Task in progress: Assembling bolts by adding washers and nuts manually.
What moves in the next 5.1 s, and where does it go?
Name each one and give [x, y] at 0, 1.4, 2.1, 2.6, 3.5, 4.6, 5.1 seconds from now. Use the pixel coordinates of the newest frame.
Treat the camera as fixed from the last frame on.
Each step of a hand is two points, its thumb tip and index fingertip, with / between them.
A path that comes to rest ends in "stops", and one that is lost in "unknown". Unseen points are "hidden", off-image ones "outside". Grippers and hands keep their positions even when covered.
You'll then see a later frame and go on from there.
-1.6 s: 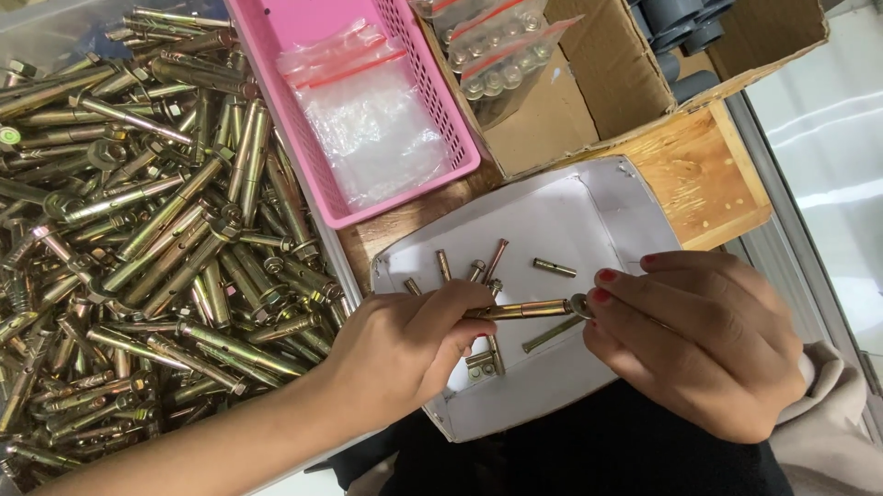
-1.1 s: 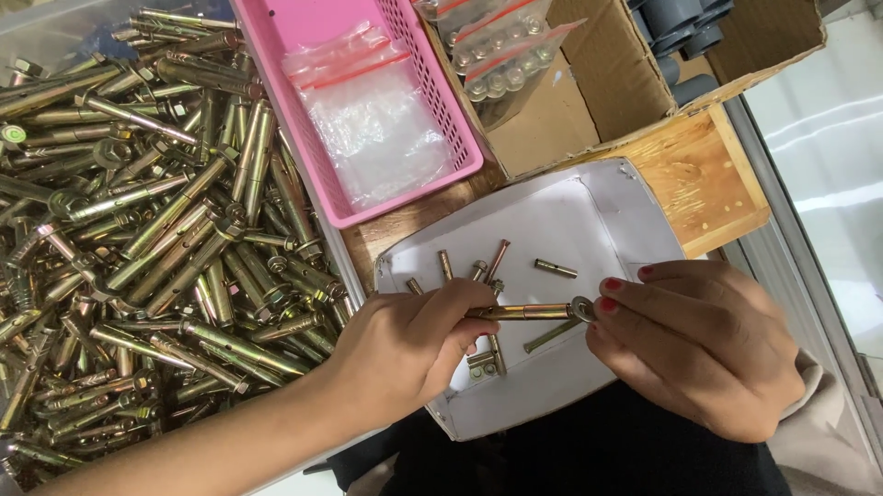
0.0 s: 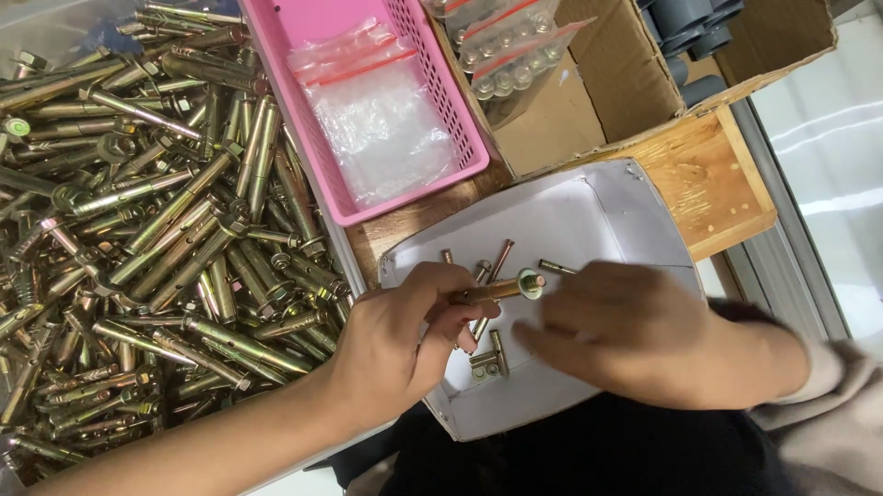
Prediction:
gold sleeved anchor bolt: [494, 291] [504, 308] [502, 307] [523, 305] [535, 309] [536, 316] [541, 321]
small flat washer: [528, 284] [541, 307] [539, 306] [567, 302] [584, 307] [579, 317] [585, 325]
small hex nut: [491, 368] [491, 368] [593, 336] [697, 303] [597, 306] [601, 317] [604, 325]
left hand: [450, 309]/[466, 287] [470, 319]/[475, 300] [466, 320]/[474, 298] [481, 322]/[484, 301] [496, 326]/[494, 305] [491, 323]/[479, 316] [497, 326]/[480, 318]
right hand: [544, 338]/[527, 327] [599, 328]/[600, 330] [500, 349]/[488, 349] [697, 310]/[713, 286] [607, 324]/[608, 309] [582, 336]/[596, 304] [617, 345]/[605, 315]

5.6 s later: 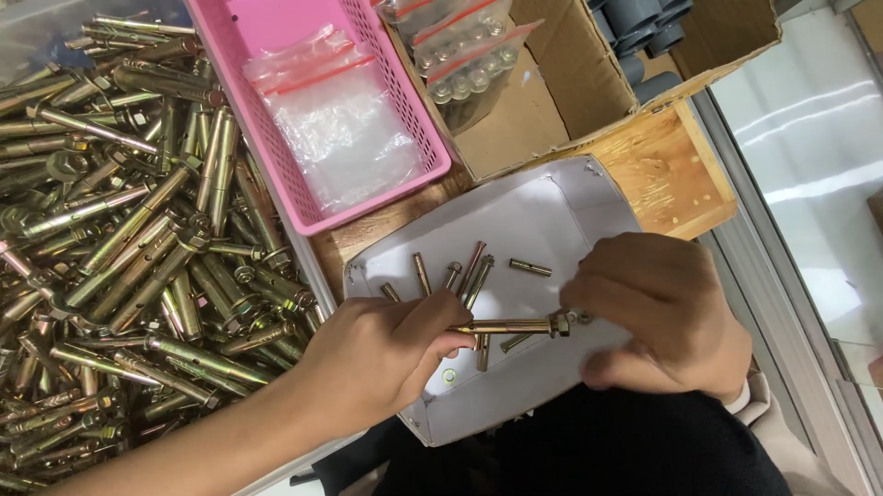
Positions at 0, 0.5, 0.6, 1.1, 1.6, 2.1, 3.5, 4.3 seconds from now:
gold sleeved anchor bolt: [508, 327] [510, 328] [511, 329] [507, 328] [511, 332] [509, 330] [497, 304] [474, 301]
small flat washer: [555, 325] [556, 328] [557, 327] [555, 328] [558, 333] [556, 329] [541, 294] hidden
left hand: [468, 335]/[448, 330] [470, 333]/[448, 332] [470, 334]/[448, 330] [472, 335]/[449, 336] [471, 337]/[450, 332] [470, 337]/[447, 332] [454, 318]/[446, 322] [429, 314]/[431, 263]
right hand: [580, 376]/[573, 300] [566, 346]/[572, 320] [559, 398]/[585, 332] [574, 363]/[568, 317] [561, 362]/[578, 330] [564, 362]/[575, 313] [564, 310]/[547, 293] [519, 315]/[485, 264]

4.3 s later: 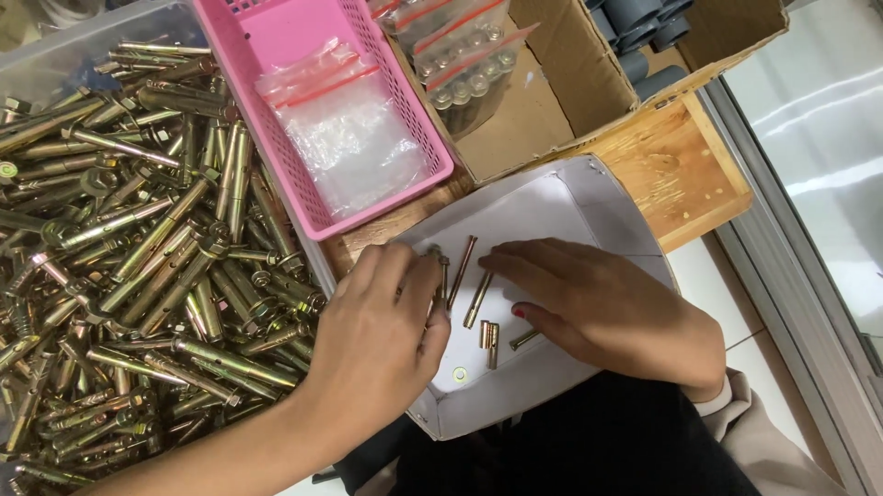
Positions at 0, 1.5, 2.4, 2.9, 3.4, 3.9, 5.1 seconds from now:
gold sleeved anchor bolt: [479, 298] [456, 274] stops
gold threaded bolt: [461, 271] hidden [464, 283] [461, 282] [457, 292] hidden [447, 288]
short gold metal sleeve: hidden hidden hidden [513, 290] [473, 289] hidden hidden
left hand: [435, 311]/[436, 262] [477, 327]/[465, 265] [441, 299]/[451, 278] [436, 304]/[447, 282] [440, 307]/[450, 292] [455, 315]/[452, 267] [441, 306]/[449, 274]
right hand: [523, 311]/[488, 262] [510, 328]/[507, 327] [554, 267]/[523, 248] [535, 293]/[514, 267] [503, 289]/[495, 277] [474, 335]/[457, 279] [522, 350]/[498, 344]

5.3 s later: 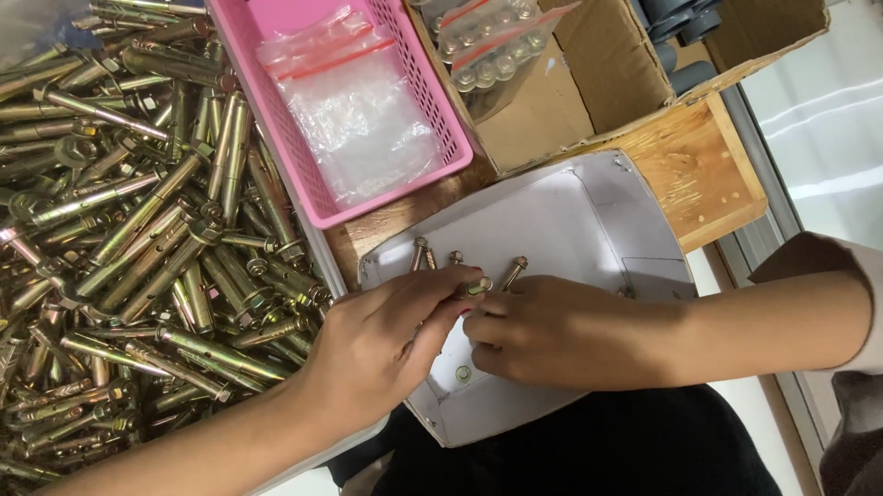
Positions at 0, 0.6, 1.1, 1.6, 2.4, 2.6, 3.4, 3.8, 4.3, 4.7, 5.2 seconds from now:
gold threaded bolt: [472, 288] [476, 287] [466, 290] [462, 290] [464, 285] [450, 282] [454, 290] [480, 306] [485, 309] [487, 311] [489, 304]
short gold metal sleeve: hidden [525, 274] [480, 289] [474, 287] [466, 284] [469, 287] [479, 301] [485, 308] [489, 311] [492, 314] [491, 305]
small flat washer: [464, 373] [464, 373] [464, 373] [464, 373] [464, 373] [464, 373] hidden hidden [515, 325] [513, 323] [511, 310]
left hand: [460, 308]/[467, 272] [460, 307]/[463, 281] [461, 304]/[465, 281] [460, 307]/[471, 260] [458, 305]/[457, 276] [455, 301]/[456, 268] [452, 304]/[459, 274] [462, 308]/[472, 292] [463, 313]/[473, 293] [461, 310]/[471, 294] [461, 308]/[476, 283]
right hand: [522, 346]/[503, 348] [545, 295]/[539, 272] [503, 299]/[487, 279] [499, 302]/[484, 292] [532, 294]/[508, 257] [521, 368]/[536, 358] [532, 389]/[517, 381] [528, 348]/[525, 350] [537, 337]/[536, 333] [513, 345]/[506, 307] [606, 332]/[602, 325]

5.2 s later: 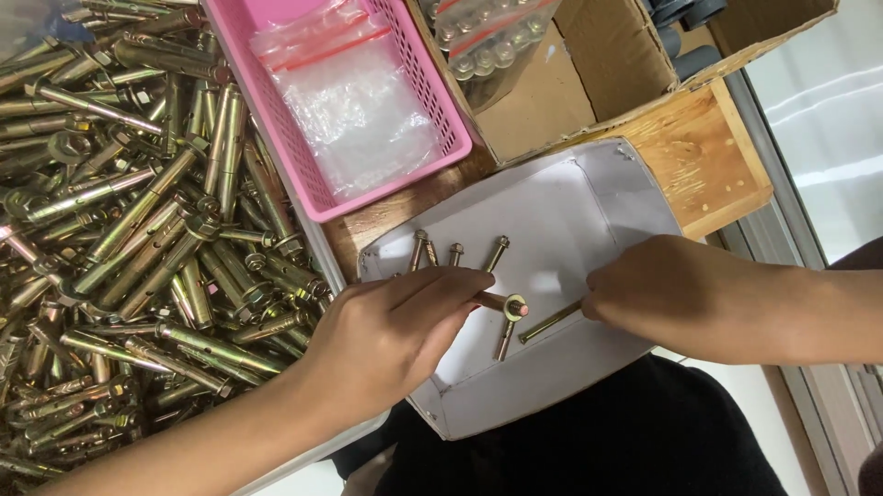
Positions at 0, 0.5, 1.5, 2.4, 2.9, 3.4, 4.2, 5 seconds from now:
small flat washer: [515, 307] [510, 310] [497, 295] [507, 302] [503, 302] [508, 307] [515, 313] [517, 305]
right hand: [610, 328]/[606, 321] [621, 298]/[614, 308] [632, 327]/[632, 313] [533, 325]/[524, 323] [534, 314]/[518, 310] [545, 334]/[524, 328] [528, 336]/[518, 301] [525, 318]/[523, 313]

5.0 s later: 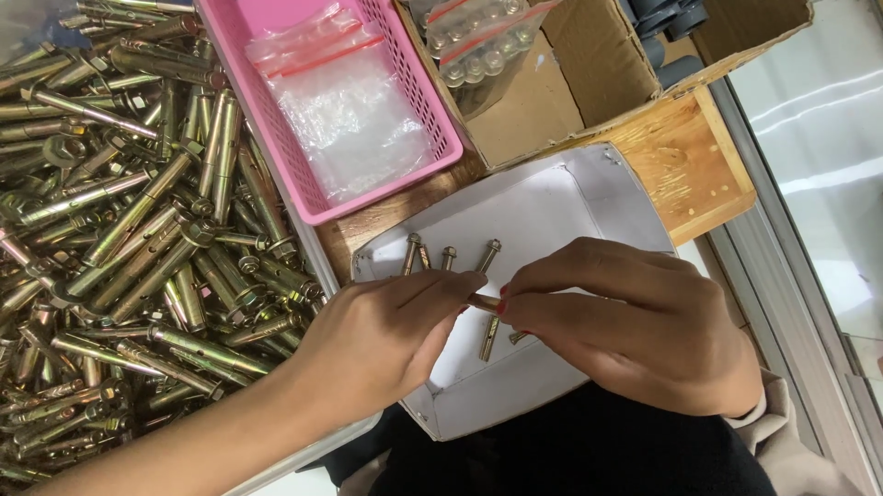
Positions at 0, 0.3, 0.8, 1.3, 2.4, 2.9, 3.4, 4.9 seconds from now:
left hand: [449, 306]/[471, 284] [448, 308]/[474, 283] [446, 312]/[471, 283] [444, 312]/[468, 284] [445, 306]/[467, 282] [450, 311]/[466, 284] [450, 312]/[464, 289] [449, 312]/[455, 258]
right hand: [513, 317]/[511, 312] [504, 336]/[531, 302] [510, 338]/[527, 308] [517, 334]/[522, 303] [515, 353]/[557, 311] [521, 342]/[549, 312] [512, 335]/[527, 306] [564, 309]/[533, 293]

